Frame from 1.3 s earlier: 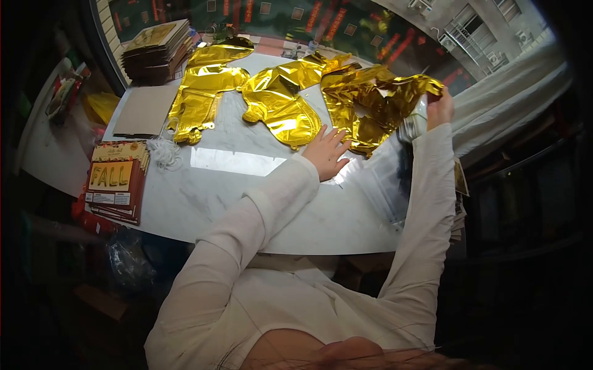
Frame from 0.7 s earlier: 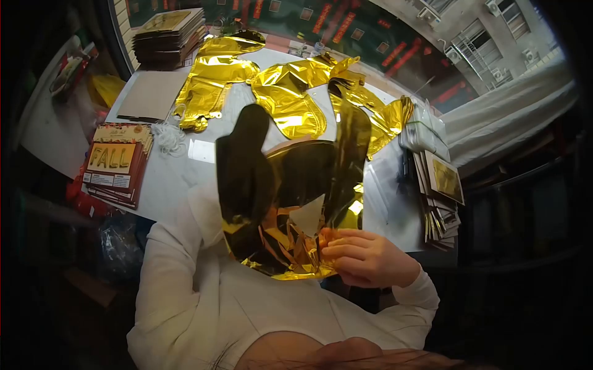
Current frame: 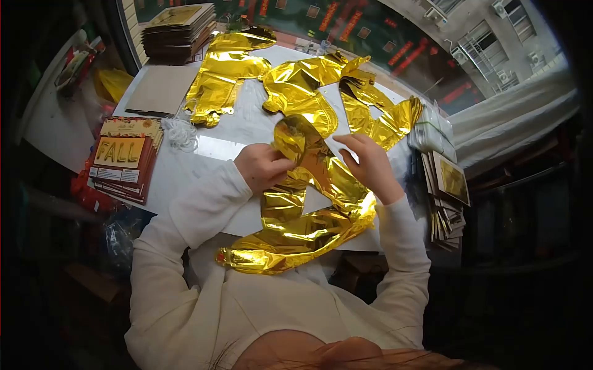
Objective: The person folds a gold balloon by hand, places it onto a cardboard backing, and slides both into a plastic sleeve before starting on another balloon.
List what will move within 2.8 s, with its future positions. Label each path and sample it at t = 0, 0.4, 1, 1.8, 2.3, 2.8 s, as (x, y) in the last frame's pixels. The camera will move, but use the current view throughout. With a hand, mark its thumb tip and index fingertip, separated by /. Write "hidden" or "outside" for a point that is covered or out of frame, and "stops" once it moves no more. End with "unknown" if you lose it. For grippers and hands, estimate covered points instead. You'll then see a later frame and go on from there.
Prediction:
gold foil letter A balloon: (310, 213) (284, 206) stops
gold foil letter L balloon: (298, 89) (298, 89) (295, 81) (296, 82) (294, 91) (456, 120)
left hand: (281, 168)/(282, 158) (253, 133)/(262, 123) (261, 126)/(262, 115) (258, 121)/(264, 103) (267, 122)/(274, 111) (268, 123)/(274, 110)
right hand: (344, 150)/(338, 140) (270, 112)/(274, 110) (287, 97)/(290, 98) (275, 105)/(278, 103) (305, 87)/(299, 90) (483, 137)/(480, 123)

